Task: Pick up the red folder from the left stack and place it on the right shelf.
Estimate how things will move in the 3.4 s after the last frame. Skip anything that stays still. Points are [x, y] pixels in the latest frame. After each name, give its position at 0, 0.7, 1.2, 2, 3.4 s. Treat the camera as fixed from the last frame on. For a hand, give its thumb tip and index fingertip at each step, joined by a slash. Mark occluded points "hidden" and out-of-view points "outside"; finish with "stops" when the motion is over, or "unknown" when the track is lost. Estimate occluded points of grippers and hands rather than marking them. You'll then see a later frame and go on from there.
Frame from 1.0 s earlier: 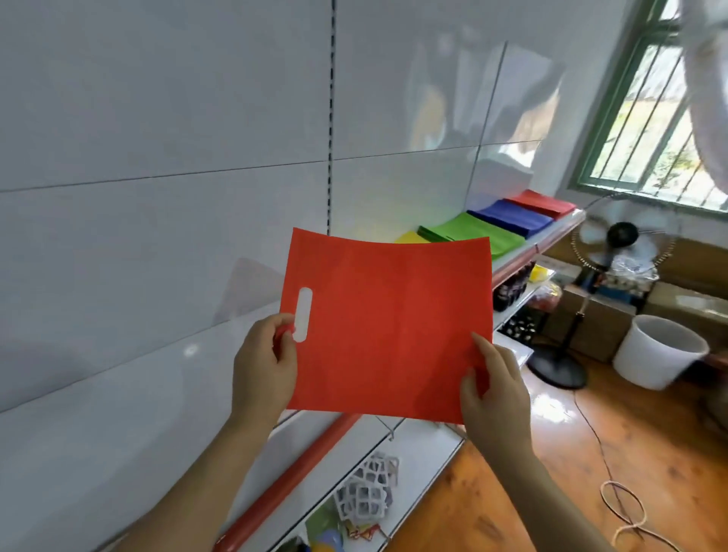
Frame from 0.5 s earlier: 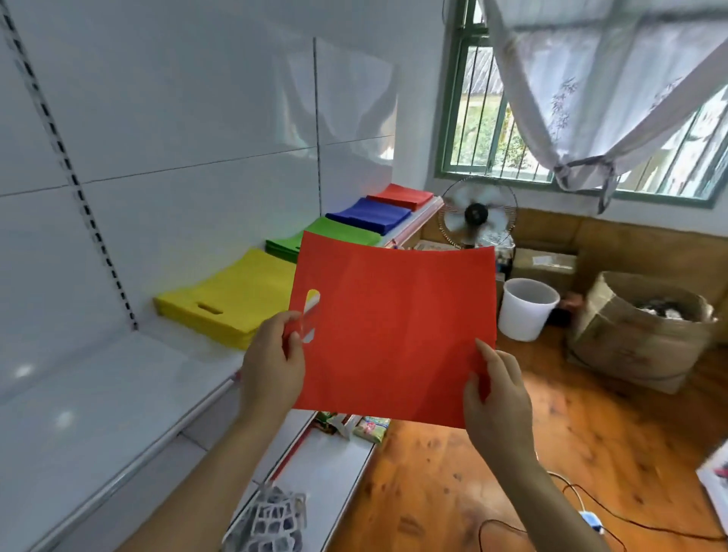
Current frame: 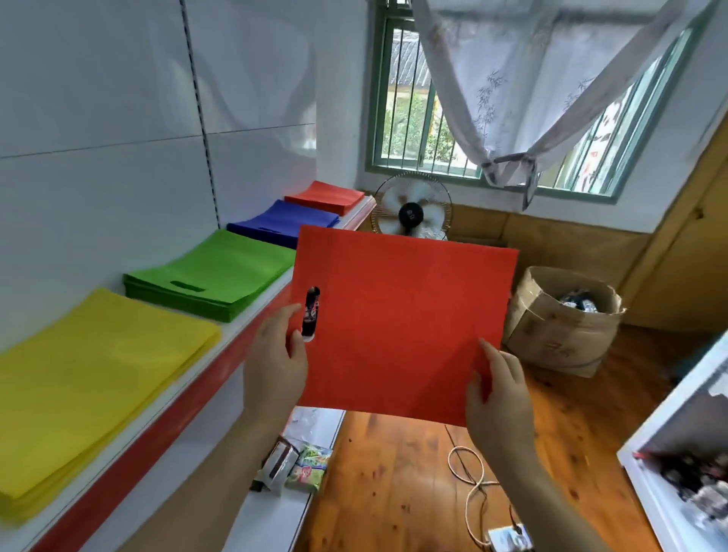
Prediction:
red flat bag with cut-out handle: [400, 324] [440, 249] [419, 215] [355, 186] [328, 202]
left hand: [296, 335]/[297, 306] [380, 247]/[381, 233] [373, 216]/[371, 204] [329, 193]/[323, 186] [326, 208]/[308, 211]
right hand: [478, 380]/[482, 345] [486, 280]/[490, 259] [455, 233]/[455, 218] [384, 191]/[380, 183] [341, 200]/[337, 200]

